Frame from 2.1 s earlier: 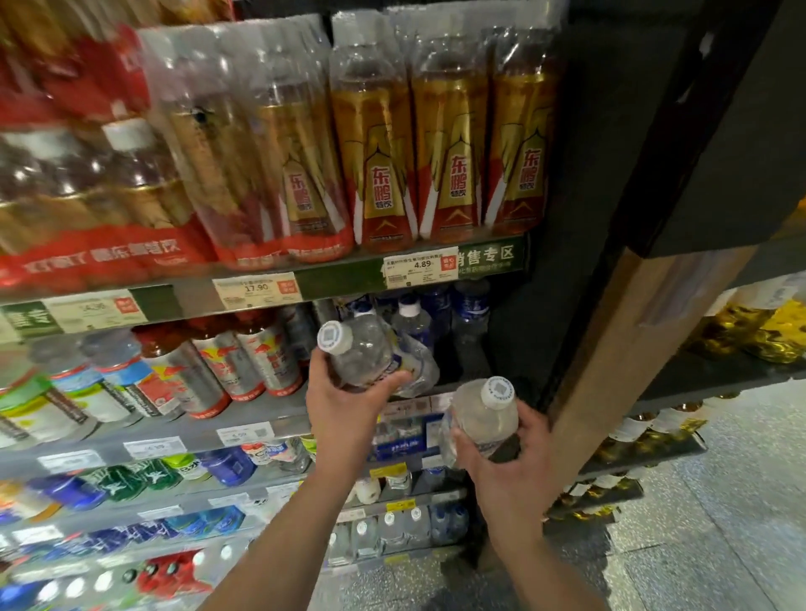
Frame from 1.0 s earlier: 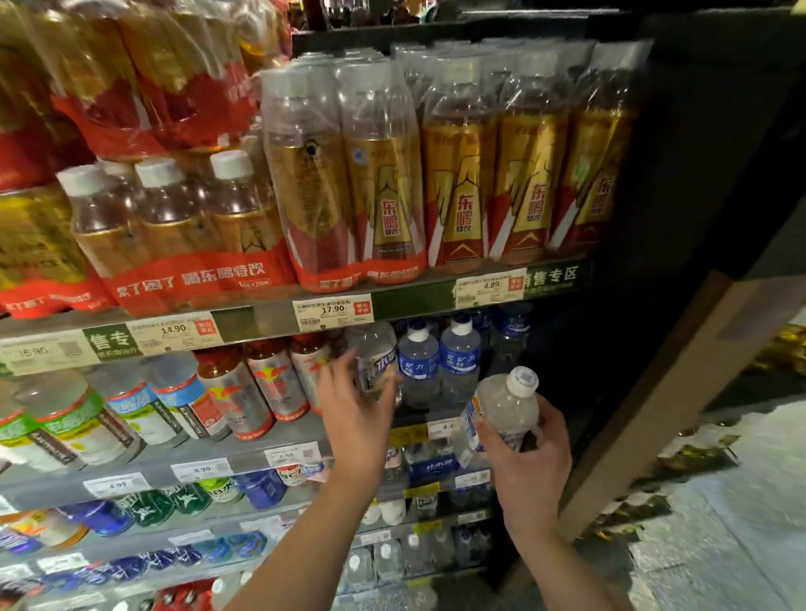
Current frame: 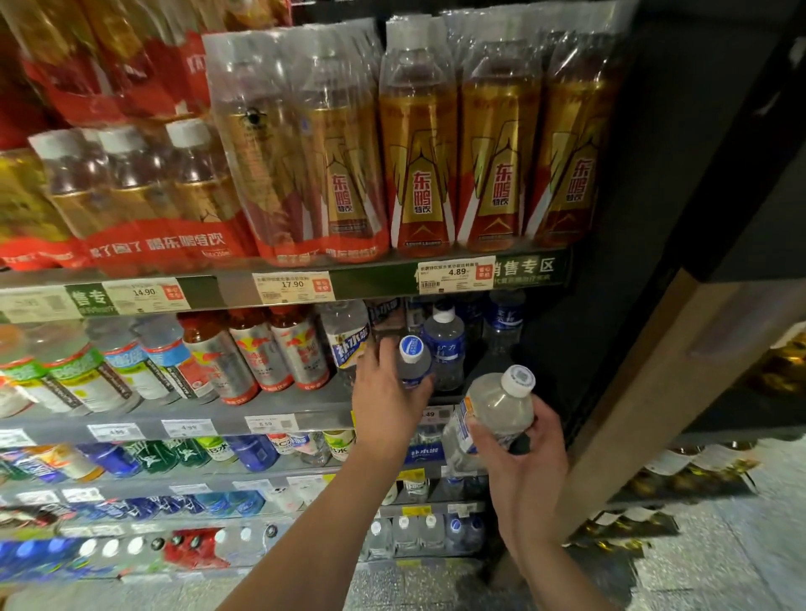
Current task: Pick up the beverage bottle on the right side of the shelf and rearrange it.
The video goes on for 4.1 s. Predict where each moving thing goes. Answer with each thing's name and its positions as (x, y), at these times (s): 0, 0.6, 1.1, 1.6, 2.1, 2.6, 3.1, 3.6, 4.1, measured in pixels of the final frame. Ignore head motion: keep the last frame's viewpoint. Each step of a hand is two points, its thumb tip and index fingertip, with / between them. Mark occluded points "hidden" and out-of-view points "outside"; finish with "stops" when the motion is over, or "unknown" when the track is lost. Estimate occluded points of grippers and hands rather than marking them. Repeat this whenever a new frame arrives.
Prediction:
cloudy bottle with blue-orange label: (491, 416) (423, 348) (407, 342) stops
small blue-label Pocari bottle: (411, 362) (310, 355) (301, 361) (380, 378) (496, 362) (488, 342) (507, 340) stops
left hand: (430, 380)/(399, 344) (343, 358)/(292, 336) (318, 370)/(275, 340) (357, 401)/(365, 355) (395, 369)/(377, 346) (399, 358)/(378, 344) (336, 397)/(327, 392) (238, 511)/(225, 491) (281, 487)/(262, 476)
right hand: (468, 424)/(513, 396) (383, 354)/(431, 325) (354, 334)/(411, 315) (329, 399)/(368, 360) (452, 368)/(489, 341) (464, 349)/(489, 321) (430, 408)/(451, 384) (281, 503)/(300, 490) (305, 502)/(324, 484)

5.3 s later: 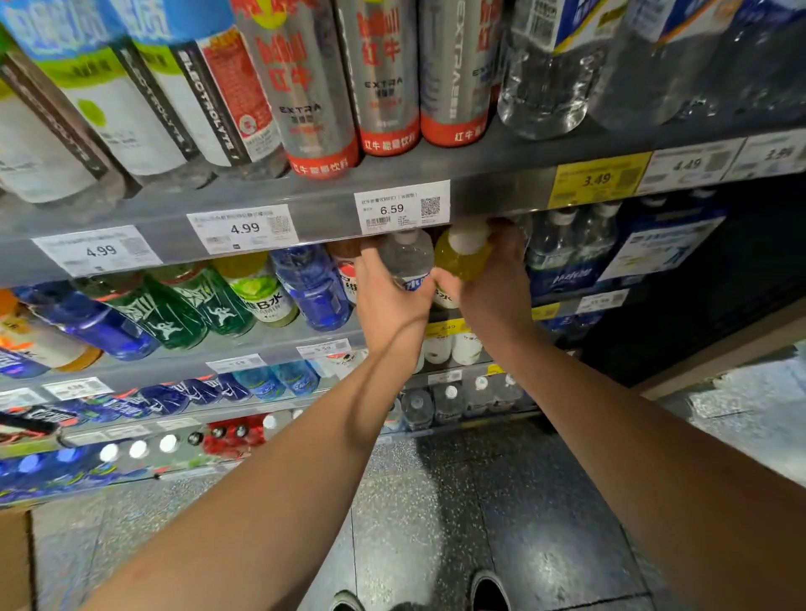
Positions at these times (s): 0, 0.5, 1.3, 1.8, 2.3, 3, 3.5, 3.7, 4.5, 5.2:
yellow-green juice bottle: (461, 258) (512, 299) (437, 291) (401, 268) (408, 273) (424, 279) stops
small clear bottle with blue-white label: (407, 261) (418, 258) (468, 260) stops
blue sports drink bottle: (311, 286) (311, 286) (311, 286) (306, 275) (311, 271) (255, 346) (124, 396) (76, 388) (126, 407) (65, 376)
orange juice bottle: (38, 338) (38, 338) (38, 338) (38, 338) (38, 338) (38, 338) (38, 338) (38, 338) (41, 318) outside
left hand: (438, 274)/(391, 264) (445, 256)/(403, 268) (372, 285)/(347, 280) (329, 292)/(279, 279) (336, 276)/(288, 276) (256, 389)/(236, 330) (12, 397)/(3, 374) outside (66, 326)/(23, 322) outside
right hand: (433, 274)/(486, 230) (487, 310)/(539, 281) (404, 303)/(454, 266) (358, 258)/(399, 241) (369, 269)/(422, 245) (221, 388)/(236, 341) (60, 411)/(126, 373) (1, 396)/(83, 370) (74, 421)/(117, 390) outside/(44, 360)

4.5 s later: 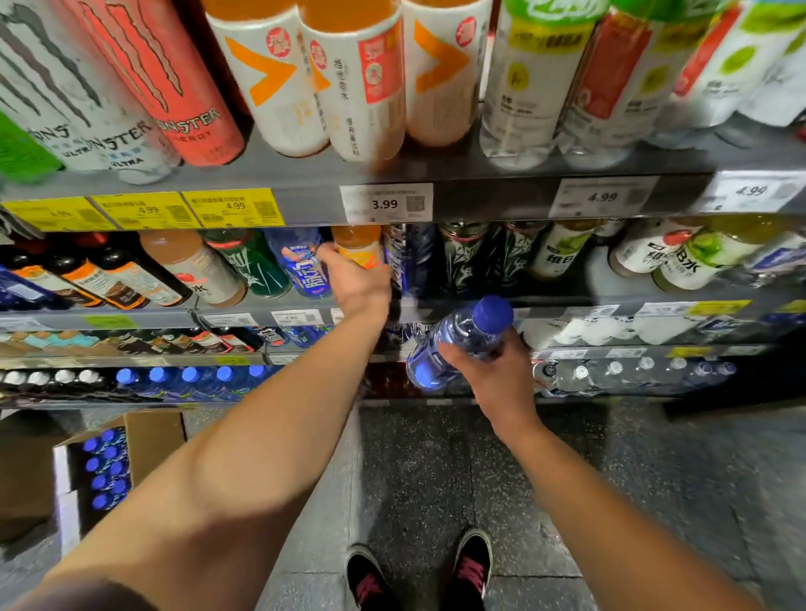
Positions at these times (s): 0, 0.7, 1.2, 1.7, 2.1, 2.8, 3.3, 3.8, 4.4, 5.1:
blue sports drink bottle: (456, 343) (428, 307) (364, 254) (359, 255) (354, 260) stops
orange juice bottle: (358, 249) (326, 291) (261, 307) (246, 305) (279, 320) (310, 343) (362, 327) (563, 321) (631, 252) (605, 258)
peach drink bottle: (195, 267) (195, 267) (195, 267) (195, 267) (195, 267) (201, 258) (253, 311) (437, 323) (509, 298) (453, 310)
left hand: (380, 259)/(340, 250) (364, 295)/(320, 278) (288, 313)/(269, 304) (277, 329)/(248, 304) (290, 356)/(277, 324) (230, 273)/(195, 255) (282, 333)/(247, 301) (470, 353)/(439, 334) (562, 322)/(523, 300) (504, 330)/(464, 317)
right hand: (441, 349)/(465, 327) (401, 331)/(430, 291) (309, 259)/(360, 248) (314, 259)/(354, 245) (243, 354)/(270, 313) (263, 360)/(306, 329) (319, 343)/(363, 311) (528, 331)/(575, 308) (604, 265)/(642, 247) (530, 281)/(550, 272)

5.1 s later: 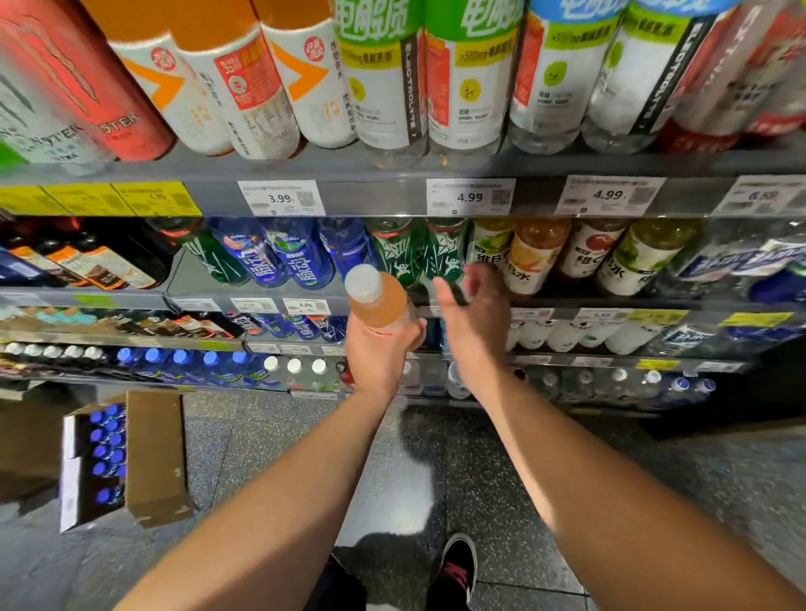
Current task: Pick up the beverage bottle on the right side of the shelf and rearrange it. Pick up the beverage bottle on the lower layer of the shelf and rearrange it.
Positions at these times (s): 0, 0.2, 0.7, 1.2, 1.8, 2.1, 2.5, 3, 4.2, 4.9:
peach drink bottle: (379, 302) (351, 307) (311, 296) (269, 296) (207, 305) (238, 291) (226, 302) (137, 315) (163, 301) (383, 262)
green-label bottle with white cap: (395, 248) (395, 248) (395, 248) (395, 248) (395, 248) (401, 249) (413, 257) (215, 281) (162, 257) (162, 257)
left hand: (421, 323)/(387, 308) (395, 322)/(363, 314) (350, 318)/(326, 307) (309, 310)/(287, 306) (235, 318)/(217, 308) (258, 305)/(253, 305) (266, 321)/(241, 310) (176, 319)/(159, 322) (172, 307)/(172, 300) (323, 324)/(312, 302)
right hand: (437, 276)/(462, 269) (412, 269)/(456, 250) (420, 243)/(475, 231) (337, 275)/(351, 272) (343, 263)/(392, 259) (371, 251)/(423, 237) (367, 274)/(418, 268) (164, 303)/(206, 276) (121, 331)/(168, 291) (348, 270)/(392, 253)

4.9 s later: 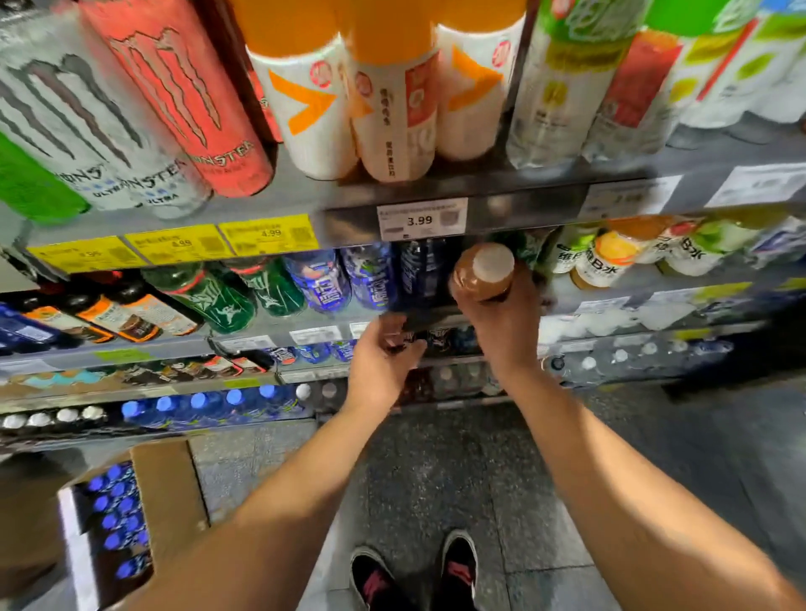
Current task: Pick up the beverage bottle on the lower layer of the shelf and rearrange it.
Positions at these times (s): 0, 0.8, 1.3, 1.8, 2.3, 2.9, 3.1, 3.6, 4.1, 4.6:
green-label bottle with white cap: (208, 296) (208, 296) (208, 296) (212, 297) (220, 285) (217, 329) (181, 353) (133, 373) (153, 356) (203, 343)
blue sports drink bottle: (319, 280) (319, 280) (319, 280) (319, 280) (319, 278) (285, 312) (229, 355) (185, 291) stops
left hand: (422, 346)/(406, 325) (400, 314)/(391, 304) (344, 324)/(338, 318) (229, 313)/(180, 312) (232, 296)/(198, 285) (217, 340)/(171, 311) (186, 363)/(152, 348) (135, 382)/(106, 364) (158, 369)/(122, 348) (217, 356)/(186, 339)
right hand: (452, 287)/(492, 263) (451, 258)/(475, 248) (435, 304)/(465, 291) (296, 312)/(342, 276) (294, 288)/(344, 259) (264, 334)/(301, 296) (229, 365)/(213, 318) (163, 324)/(207, 277) (186, 308)/(232, 282) (239, 284)/(279, 270)

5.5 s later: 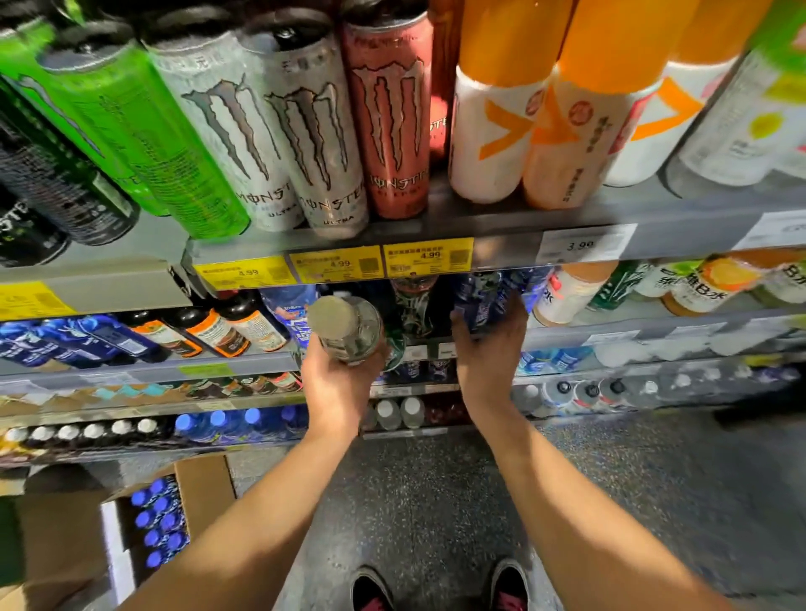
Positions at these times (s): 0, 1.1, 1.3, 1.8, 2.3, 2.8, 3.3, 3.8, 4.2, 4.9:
blue sports drink bottle: (482, 300) (490, 292) (490, 317) (394, 342) (355, 296) (347, 307) stops
green-label bottle with white cap: (349, 330) (319, 363) (318, 370) (278, 381) (245, 386) (285, 380) (354, 362) (429, 301) (467, 284) (477, 287)
green-label bottle with white cap: (414, 304) (414, 304) (414, 304) (414, 304) (414, 304) (418, 298) (466, 334) (574, 371) (595, 366) (636, 400)
left hand: (385, 347)/(351, 327) (357, 381)/(319, 352) (353, 393)/(318, 365) (320, 401)/(274, 375) (284, 406)/(242, 376) (325, 403)/(286, 375) (393, 376)/(361, 356) (465, 313)/(424, 293) (487, 272)/(456, 258) (544, 293)/(519, 282)
right hand: (456, 314)/(510, 294) (453, 310)/(507, 283) (459, 331)/(513, 315) (326, 383)/(386, 334) (320, 313)/(362, 289) (397, 307)/(449, 285) (426, 341)/(467, 318) (530, 376)/(565, 362) (557, 378)/(581, 358) (593, 415)/(620, 393)

